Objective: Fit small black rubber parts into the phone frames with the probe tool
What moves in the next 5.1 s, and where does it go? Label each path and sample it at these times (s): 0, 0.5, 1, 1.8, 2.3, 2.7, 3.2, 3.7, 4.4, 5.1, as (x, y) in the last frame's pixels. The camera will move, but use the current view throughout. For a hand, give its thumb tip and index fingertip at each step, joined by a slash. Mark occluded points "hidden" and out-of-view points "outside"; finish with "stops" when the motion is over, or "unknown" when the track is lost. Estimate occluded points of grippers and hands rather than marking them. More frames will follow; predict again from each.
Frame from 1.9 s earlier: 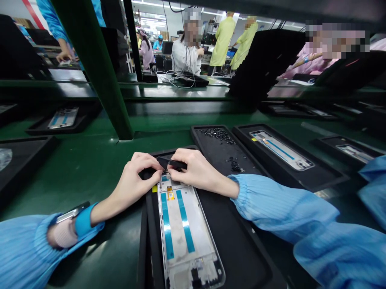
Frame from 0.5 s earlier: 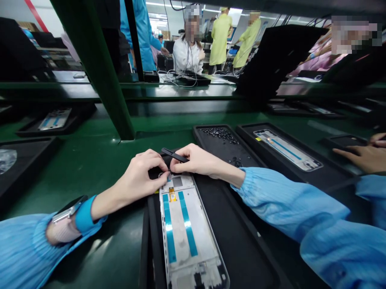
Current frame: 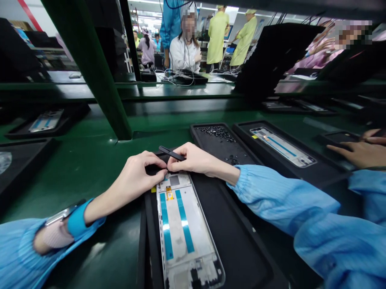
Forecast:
black probe tool: (172, 153) (170, 154) (171, 154) (170, 155) (192, 143) (180, 149) (178, 153) (223, 182) (184, 101) (211, 121)
black tray with phone frame: (202, 226) (202, 226) (202, 226) (202, 226) (202, 226) (202, 226) (202, 226) (198, 218) (169, 108) (162, 110)
left hand: (166, 170)/(168, 170) (165, 169)/(166, 175) (164, 170)/(164, 178) (163, 171)/(165, 176) (149, 181)/(166, 176) (149, 179)/(163, 178) (151, 178)/(163, 179) (155, 167)/(137, 186) (153, 156)/(152, 170) (155, 162)/(154, 174)
right hand: (171, 168)/(170, 171) (170, 168)/(169, 170) (170, 168)/(169, 171) (172, 170)/(171, 172) (177, 137)/(177, 158) (163, 159)/(172, 158) (164, 165)/(169, 167) (214, 182)/(228, 185) (182, 109)/(188, 112) unknown

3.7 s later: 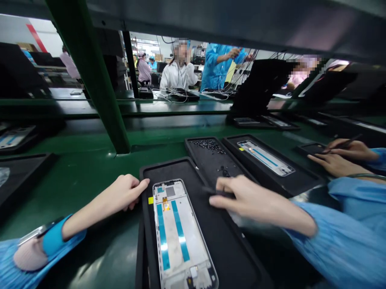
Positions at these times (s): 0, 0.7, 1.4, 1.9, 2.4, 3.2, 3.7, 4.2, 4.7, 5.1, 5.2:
black probe tool: (217, 193) (179, 117) (204, 135) (225, 150) (217, 149) (204, 148) (178, 167) (169, 177) (175, 186) (175, 191) (174, 192)
black tray with phone frame: (194, 229) (166, 124) (160, 126) (153, 128) stops
left hand: (152, 180)/(134, 199) (150, 168)/(150, 182) (153, 175)/(151, 187) (150, 181)/(153, 175) (146, 182)/(148, 176) (151, 182)/(155, 176) (159, 183)/(157, 187) (158, 186)/(160, 189) (154, 202)/(162, 192) (155, 203)/(163, 197) (155, 203)/(163, 197)
right hand: (208, 192)/(222, 195) (178, 124)/(183, 127) unknown

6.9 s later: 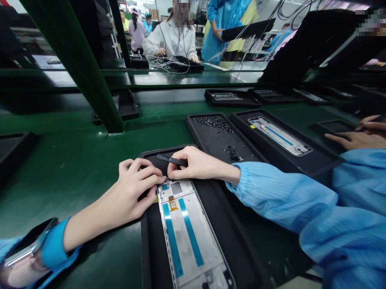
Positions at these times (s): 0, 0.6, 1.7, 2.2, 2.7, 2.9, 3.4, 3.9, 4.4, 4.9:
black probe tool: (172, 161) (193, 151) (183, 154) (180, 164) (193, 135) (272, 74) (191, 93) (191, 134) (192, 234) (223, 114)
black tray with phone frame: (197, 225) (197, 225) (197, 225) (197, 225) (186, 207) (166, 135) (154, 89) stops
black tray with phone frame: (230, 98) (230, 98) (230, 98) (230, 98) (230, 98) (230, 98) (214, 97) (211, 100) (153, 174) (176, 197)
left hand: (154, 184)/(165, 183) (154, 186)/(165, 186) (156, 183)/(164, 185) (155, 181)/(165, 180) (176, 264)/(176, 249) (156, 166)/(150, 167) (158, 131)/(158, 124) (158, 131)/(159, 125) (125, 119)/(132, 119) (145, 145)/(146, 141)
right hand: (173, 175)/(172, 177) (173, 151)/(178, 168) (167, 166)/(171, 170) (169, 172)/(172, 174) (178, 139)/(183, 144) (246, 71)/(227, 109) (189, 95)/(193, 94) (186, 104)/(189, 100) (193, 217)/(191, 204) (217, 123)/(216, 125)

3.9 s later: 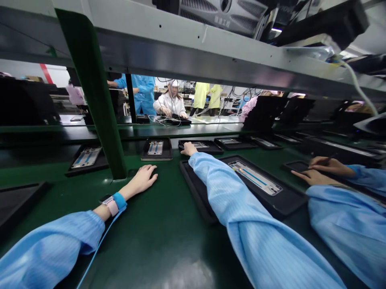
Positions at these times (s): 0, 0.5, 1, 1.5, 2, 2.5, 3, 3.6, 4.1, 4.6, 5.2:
black probe tool: (186, 177) outside (211, 159) (202, 161) (201, 162) (202, 162) (200, 157) (162, 183) (161, 189) (162, 190) (159, 196)
black tray with phone frame: (201, 147) (151, 220) (174, 250) (176, 251) (183, 254) (186, 255) (193, 258) stops
left hand: (157, 174)/(157, 168) (129, 164)/(134, 164) (145, 189)/(145, 184) (147, 193)/(148, 187) (150, 195)/(150, 188) (145, 185)/(150, 189) (147, 190)/(153, 194) (149, 198)/(149, 199) (149, 200)/(150, 203) (146, 201)/(147, 201) (146, 202)/(148, 202)
right hand: (181, 149)/(183, 146) (192, 276)/(189, 257) (207, 166)/(207, 168) (200, 168)/(201, 166) (202, 168)/(201, 164) (203, 169)/(205, 167) (193, 167)/(193, 167) (152, 194)/(151, 198) (155, 196)/(153, 199) (158, 199)/(156, 201) (156, 201)/(156, 203)

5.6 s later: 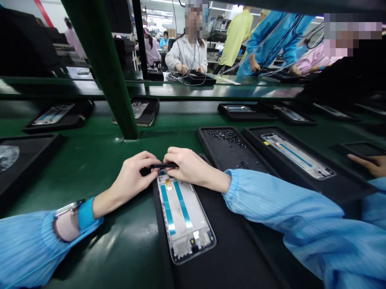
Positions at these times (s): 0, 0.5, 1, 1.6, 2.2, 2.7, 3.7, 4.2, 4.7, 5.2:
black probe tool: (164, 165) (164, 167) (163, 165) (172, 149) (170, 151) (172, 147) (169, 150) (171, 147) (170, 152) (187, 142)
left hand: (157, 166)/(162, 167) (157, 169)/(163, 170) (158, 170)/(161, 174) (160, 170)/(165, 173) (161, 170)/(163, 175) (162, 165)/(164, 164) (161, 165)/(163, 167) stops
right hand: (169, 167)/(167, 167) (169, 168)/(168, 168) (168, 168)/(167, 168) (169, 163)/(169, 164) (169, 164)/(169, 164) (170, 164)/(171, 163) (169, 164)/(168, 164) (169, 164)/(170, 165) (169, 164)/(169, 164) (178, 127)/(173, 152)

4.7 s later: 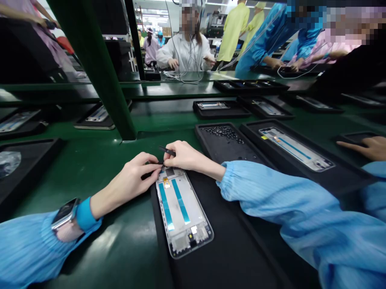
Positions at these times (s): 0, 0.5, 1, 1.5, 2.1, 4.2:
black probe tool: (168, 151) (184, 140) (174, 142) (173, 143) (172, 143) (214, 228)
black tray with phone frame: (218, 108) (218, 108) (218, 108) (218, 108) (218, 108) (170, 175)
left hand: (159, 169)/(163, 169) (157, 171)/(162, 168) (158, 168)/(159, 163) (159, 168)/(161, 164) (158, 168)/(159, 164) (146, 133)/(151, 132)
right hand: (168, 163)/(167, 163) (174, 126)/(171, 151) (163, 153)/(167, 149) (158, 156)/(167, 154) (161, 156)/(166, 157) (213, 220)/(214, 221)

